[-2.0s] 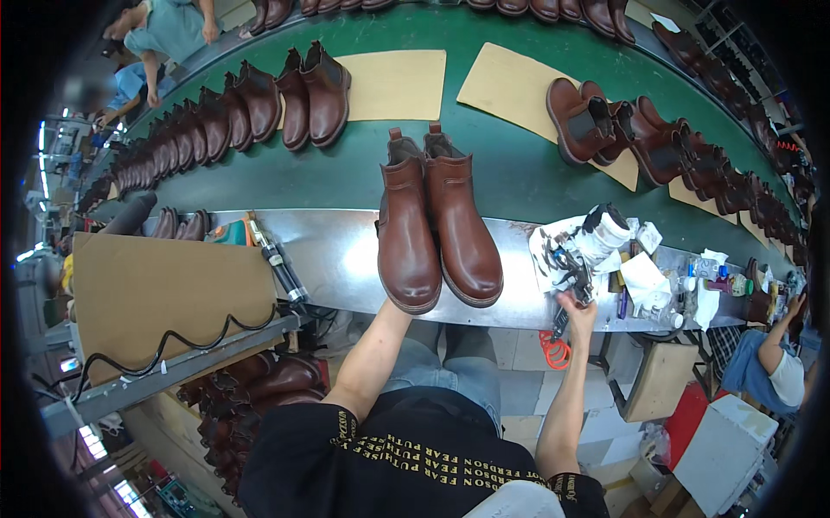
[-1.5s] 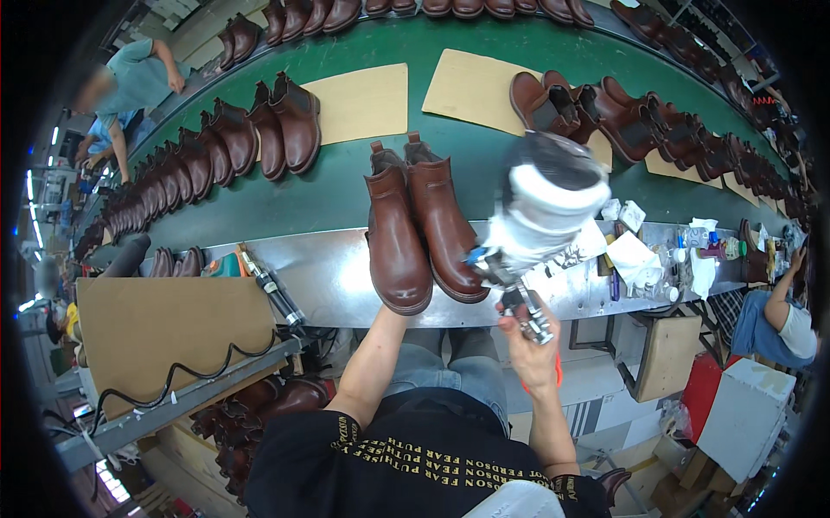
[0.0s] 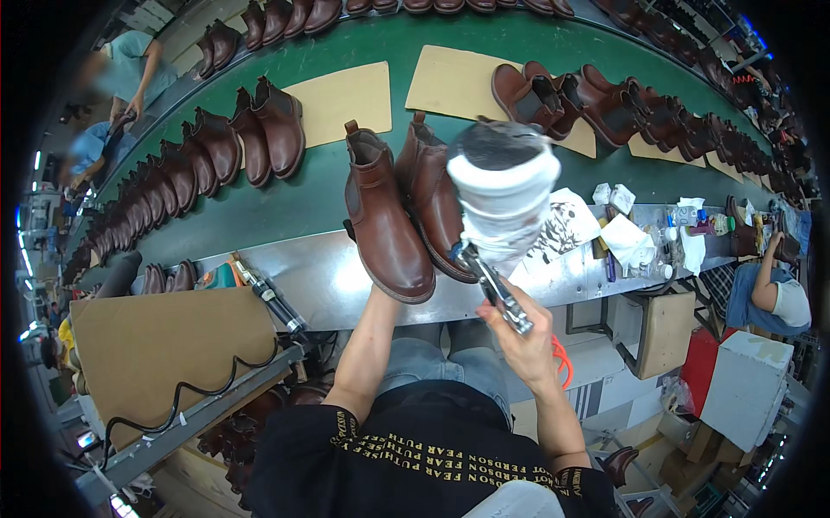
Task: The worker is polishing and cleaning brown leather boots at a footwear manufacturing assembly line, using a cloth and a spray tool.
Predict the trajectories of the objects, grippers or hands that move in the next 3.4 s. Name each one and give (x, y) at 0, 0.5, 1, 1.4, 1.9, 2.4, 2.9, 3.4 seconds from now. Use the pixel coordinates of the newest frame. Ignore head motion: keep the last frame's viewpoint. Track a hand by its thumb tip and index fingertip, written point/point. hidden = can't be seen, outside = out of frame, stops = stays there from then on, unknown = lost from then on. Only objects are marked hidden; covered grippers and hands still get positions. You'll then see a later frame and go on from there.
brown leather boot: (383, 223) (389, 223) (382, 224) (382, 216) (383, 207) (327, 128) (297, 117) (297, 117)
brown leather boot: (432, 201) (420, 185) (427, 225) (423, 197) (435, 196) (366, 119) (331, 109) (331, 109)
brown leather boot: (524, 97) (524, 97) (524, 97) (524, 97) (524, 97) (524, 97) (524, 97) (455, 118)
brown leather boot: (554, 97) (554, 97) (554, 97) (554, 97) (554, 97) (554, 97) (554, 97) (516, 125)
spray gun with white-wrapped cup: (495, 227) (471, 212) (459, 209) (462, 212) (487, 183) (576, 231) (579, 225) (579, 225)
left hand: (415, 208)/(412, 191) (419, 217)/(410, 202) (420, 219)/(412, 200) (422, 210)/(411, 190) (398, 196)/(394, 183) (318, 127)/(333, 125) (271, 112)/(291, 119) (303, 158)/(305, 145)
right hand: (485, 313)/(495, 279) (457, 301)/(466, 267) (464, 294)/(474, 259) (458, 307)/(469, 271) (459, 277)/(472, 244) (559, 264)/(563, 266) (565, 124)/(581, 135) (516, 173)/(528, 179)

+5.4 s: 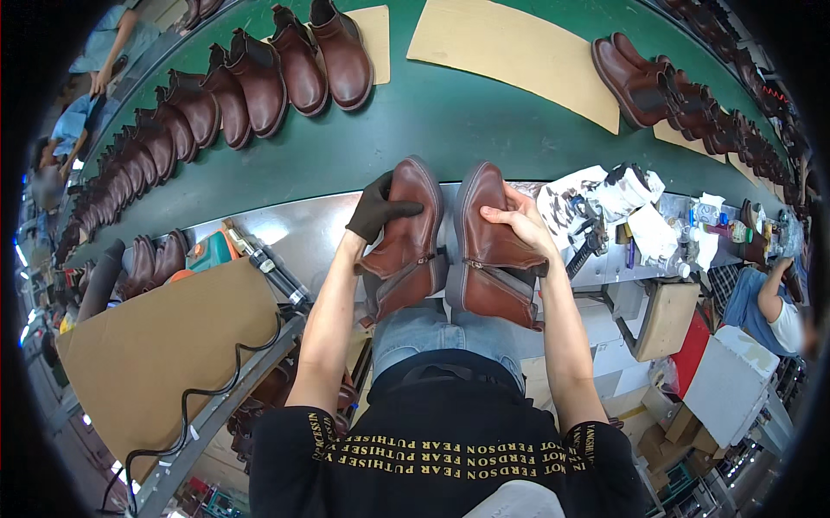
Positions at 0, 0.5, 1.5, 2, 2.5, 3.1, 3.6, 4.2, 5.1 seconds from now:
brown leather boot: (407, 240) (412, 242) (407, 225) (407, 220) (394, 217) (394, 220) (422, 241) (413, 230) (417, 226)
white cloth: (652, 236) (652, 236) (642, 226) (597, 338) (653, 299) (616, 271) (564, 243) (473, 229) (478, 230)
left hand: (422, 211)/(412, 176) (423, 195)/(404, 172) (420, 215)/(385, 166) (421, 212)/(385, 163) (423, 208)/(371, 165) (396, 220)/(381, 185) (435, 243)/(389, 179) (434, 249)/(403, 173) (427, 252)/(402, 175)
right hand: (484, 212)/(491, 178) (477, 214)/(492, 179) (649, 228)/(653, 243) (617, 320)/(627, 309) (680, 279)/(690, 262) (640, 244)/(656, 230) (548, 218)/(543, 162) (440, 208)/(436, 170) (441, 213)/(432, 167)

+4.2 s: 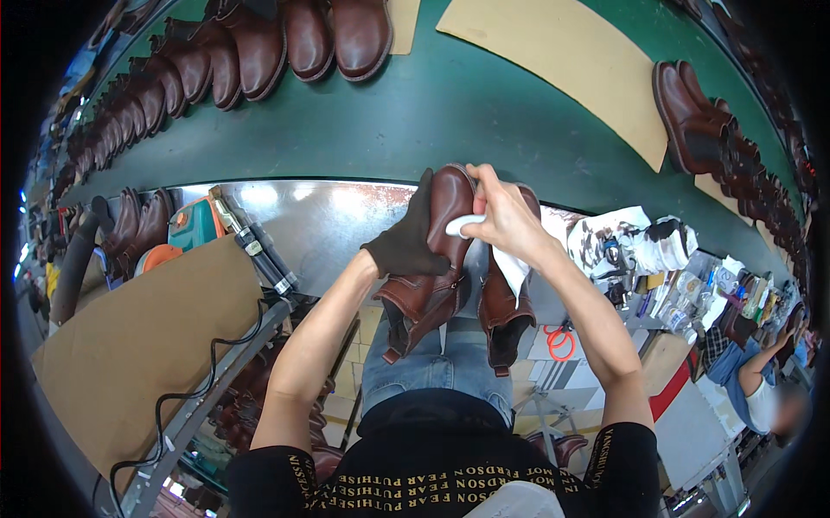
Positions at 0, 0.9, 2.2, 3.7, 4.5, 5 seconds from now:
brown leather boot: (434, 259) (436, 255) (437, 257) (440, 253) (440, 246) (453, 247)
brown leather boot: (506, 295) (506, 295) (506, 295) (506, 295) (506, 295) (517, 264)
white cloth: (499, 256) (504, 261) (503, 261) (538, 244) (679, 288) (679, 288)
left hand: (450, 271)/(431, 171) (441, 271)/(430, 172) (447, 273)/(435, 172) (449, 264)/(432, 170) (408, 202)/(424, 209) (441, 199)/(448, 191)
right hand: (467, 223)/(471, 176) (467, 230)/(468, 172) (472, 226)/(473, 170) (561, 200)/(556, 176) (545, 279)/(557, 262) (535, 248)/(531, 241)

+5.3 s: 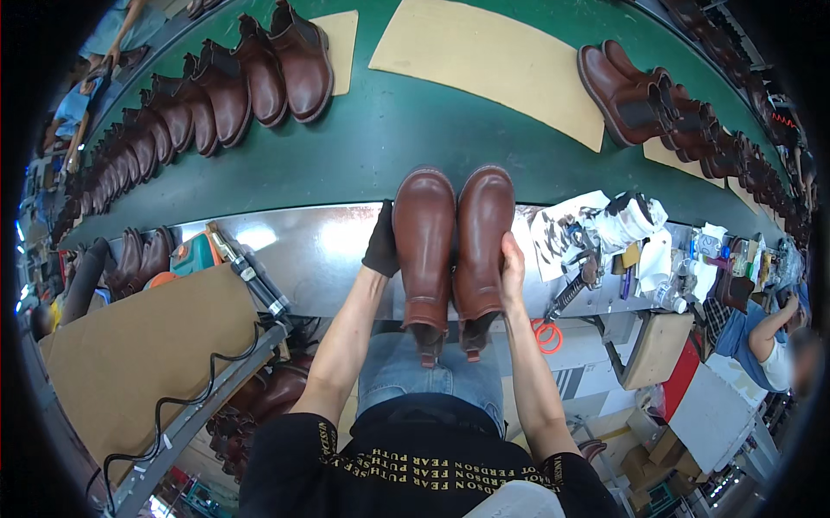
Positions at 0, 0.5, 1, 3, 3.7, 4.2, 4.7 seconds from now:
brown leather boot: (425, 253) (454, 256) hidden hidden (430, 247) (431, 247) (424, 235)
brown leather boot: (481, 253) (510, 249) (469, 265) hidden (483, 253) (484, 257) (478, 247)
spray gun with white-wrapped cup: (612, 233) (612, 233) (612, 233) (565, 242) (575, 211) (603, 229) (615, 255)
left hand: (389, 202)/(419, 197) (408, 185)/(456, 197) unknown
right hand: (508, 236)/(493, 227) (529, 230)/(505, 226) (479, 243)/(488, 212) (493, 312)/(495, 318) (512, 297)/(526, 282) (534, 298)/(543, 296) (535, 318)/(542, 338)

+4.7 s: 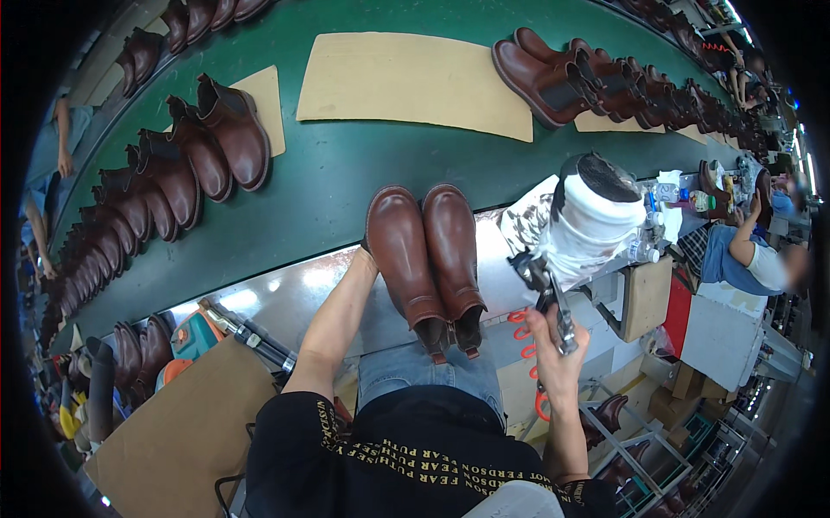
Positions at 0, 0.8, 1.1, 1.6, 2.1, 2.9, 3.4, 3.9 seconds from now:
brown leather boot: (403, 263) (401, 257) (405, 263) (402, 284) (407, 260) (404, 255) (404, 252) (391, 272)
brown leather boot: (454, 259) (458, 260) (452, 260) (447, 262) (451, 230) (452, 228) (456, 231) (441, 262)
spray gun with white-wrapped cup: (577, 240) (578, 214) (578, 214) (568, 211) (594, 260) (576, 266) (574, 271) (584, 211)
left hand: (399, 226)/(409, 219) (350, 223)/(355, 218) (384, 285)/(389, 277) (463, 325)/(420, 277) (485, 303)/(422, 244) (485, 297)/(417, 238) (451, 274)/(424, 246) (432, 302)/(401, 274)
right hand: (525, 310)/(536, 325) (551, 249)/(566, 244) (480, 280)/(480, 264) (540, 248)/(553, 244) (570, 332)/(569, 316) (547, 354)/(551, 321) (557, 346)/(565, 336) (554, 242)/(563, 235)

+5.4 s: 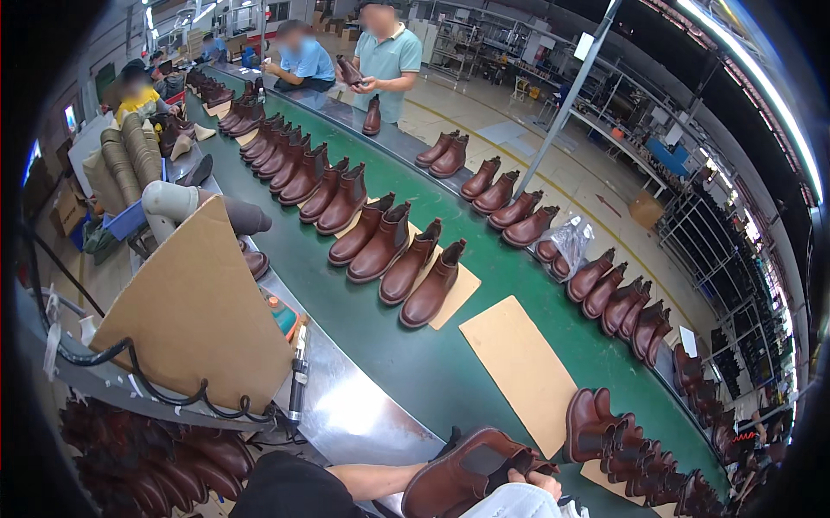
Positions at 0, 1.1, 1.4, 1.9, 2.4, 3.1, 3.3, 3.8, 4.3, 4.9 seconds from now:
brown leather boot: (499, 451) (480, 467) (479, 438) (470, 439) (462, 430) (483, 408) (481, 419) (486, 410) (490, 401) (490, 346)
brown leather boot: (460, 477) (452, 471) (456, 437) (450, 435) (443, 421) (452, 416) (449, 414) (452, 385) (458, 383) (456, 321)
spray gun with white-wrapped cup: hidden outside (564, 499) (539, 467) (556, 464) (527, 450) (542, 443) (503, 425) (555, 502) outside
left hand: (496, 461)/(510, 456) (517, 447)/(523, 442) (522, 441)/(524, 448) (507, 435)/(511, 441) (486, 422)/(494, 423) (484, 414)/(486, 400) (479, 421)/(483, 402) (459, 391)/(468, 377) (444, 375)/(453, 360) (418, 273)/(430, 263)
right hand: (514, 475)/(524, 483) outside outside/(517, 517) (483, 504)/(489, 499) (498, 504)/(500, 504) (467, 496)/(477, 487) (480, 481)/(486, 477) (453, 479)/(467, 466) (516, 514)/(524, 511) outside

